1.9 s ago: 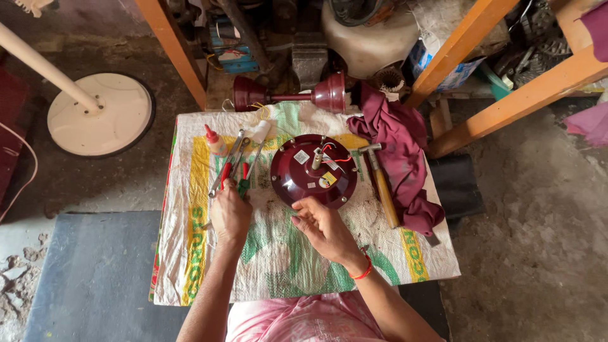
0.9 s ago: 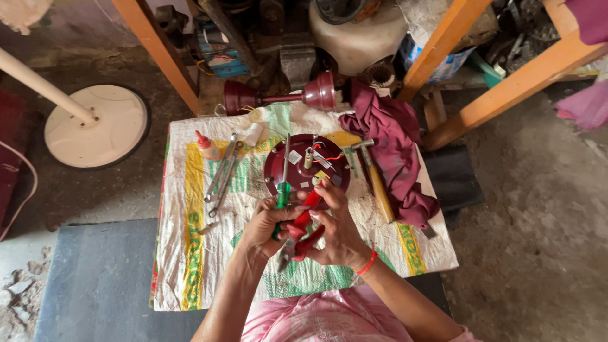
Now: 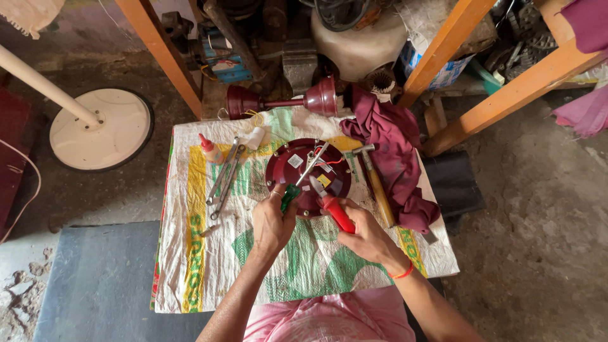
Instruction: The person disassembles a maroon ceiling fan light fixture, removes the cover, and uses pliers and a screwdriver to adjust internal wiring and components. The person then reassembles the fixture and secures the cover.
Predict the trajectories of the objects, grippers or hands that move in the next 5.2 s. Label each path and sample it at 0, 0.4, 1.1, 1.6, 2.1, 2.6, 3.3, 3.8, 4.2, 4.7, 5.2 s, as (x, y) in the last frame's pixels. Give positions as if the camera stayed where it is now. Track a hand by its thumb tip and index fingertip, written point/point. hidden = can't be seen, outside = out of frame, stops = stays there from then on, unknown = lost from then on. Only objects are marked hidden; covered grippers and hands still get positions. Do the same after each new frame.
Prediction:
green-handled screwdriver: (300, 181) (302, 186) (307, 186) (311, 193) (308, 194) (305, 176) (315, 182) (315, 185) (319, 182) (334, 189) (334, 189)
red-handled pliers: (333, 205) (336, 197) (343, 200) (346, 206) (344, 205) (341, 215) (329, 206) (329, 212) (333, 209) (341, 214) (340, 211)
left hand: (292, 200)/(288, 187) (292, 201)/(286, 188) (300, 200)/(288, 198) (305, 211)/(287, 220) (306, 211)/(294, 221) (295, 194)/(288, 197) (287, 196)/(291, 175) (303, 189)/(288, 185) (297, 194)/(298, 188) (312, 207)/(307, 204) (308, 194)/(309, 193)
right hand: (340, 233)/(329, 211) (343, 227)/(326, 205) (355, 227)/(351, 220) (356, 233)/(351, 225) (358, 232)/(340, 212) (353, 242)/(339, 217) (340, 233)/(333, 204) (338, 238)/(327, 204) (343, 231)/(333, 208) (340, 230)/(338, 202) (334, 220)/(335, 208)

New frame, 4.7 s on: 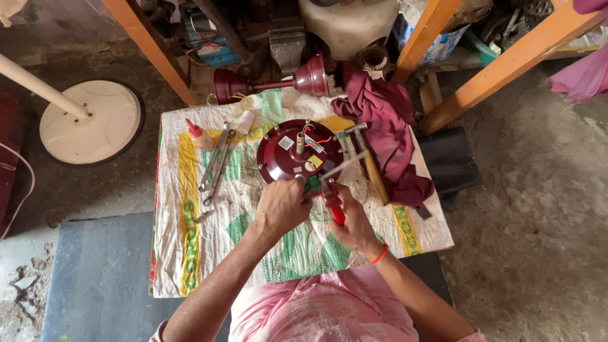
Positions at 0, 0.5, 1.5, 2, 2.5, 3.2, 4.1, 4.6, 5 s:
green-handled screwdriver: (325, 177) (324, 177) (335, 174) (342, 204) (328, 178) (334, 186) (302, 183) (315, 171) (320, 176)
red-handled pliers: (333, 201) (332, 199) (337, 199) (334, 203) (348, 189) (343, 199) stops
wooden-handled hammer: (370, 163) (370, 163) (370, 163) (370, 163) (370, 163) (370, 163) (370, 163) (382, 165) (372, 195)
maroon cloth: (385, 129) (385, 129) (385, 129) (385, 129) (385, 129) (385, 129) (385, 129) (363, 119) (365, 122)
left hand: (303, 196)/(298, 194) (299, 183)/(300, 182) (324, 182)/(308, 181) (329, 205)/(331, 212) (326, 196)/(326, 185) (319, 194)/(330, 213) (303, 211)/(301, 202) (307, 192)/(308, 191) (309, 198)/(310, 196)
right hand: (333, 218)/(329, 190) (326, 208)/(327, 196) (332, 208)/(329, 206) (326, 212)/(328, 208) (345, 200)/(363, 182) (372, 134)/(359, 158) (379, 125)/(374, 134) (381, 165)/(386, 164) (370, 198)/(374, 196)

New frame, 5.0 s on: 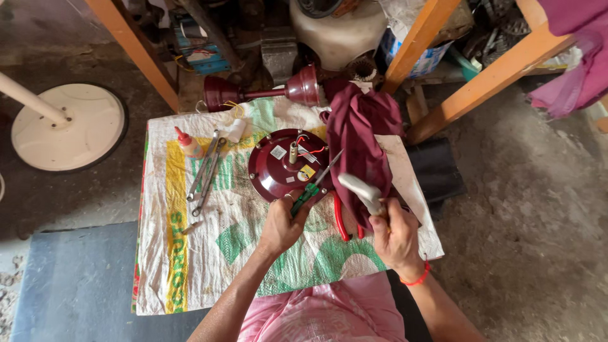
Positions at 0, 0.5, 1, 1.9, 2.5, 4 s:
green-handled screwdriver: (316, 183) (312, 177) (310, 181) (337, 192) (342, 195) (313, 185)
red-handled pliers: (342, 211) (342, 211) (342, 211) (342, 211) (342, 211) (360, 210)
wooden-handled hammer: (374, 207) (366, 191) (360, 200) (389, 179) stops
left hand: (305, 206)/(306, 203) (306, 198)/(303, 194) (299, 204)/(293, 185) (336, 207)/(337, 198) (334, 211)/(334, 228) (310, 205)/(309, 199)
right hand: (368, 207)/(371, 205) (361, 195)/(371, 196) (355, 205)/(368, 208) (362, 145)/(351, 160) (369, 141)/(362, 161) (370, 238)/(361, 220)

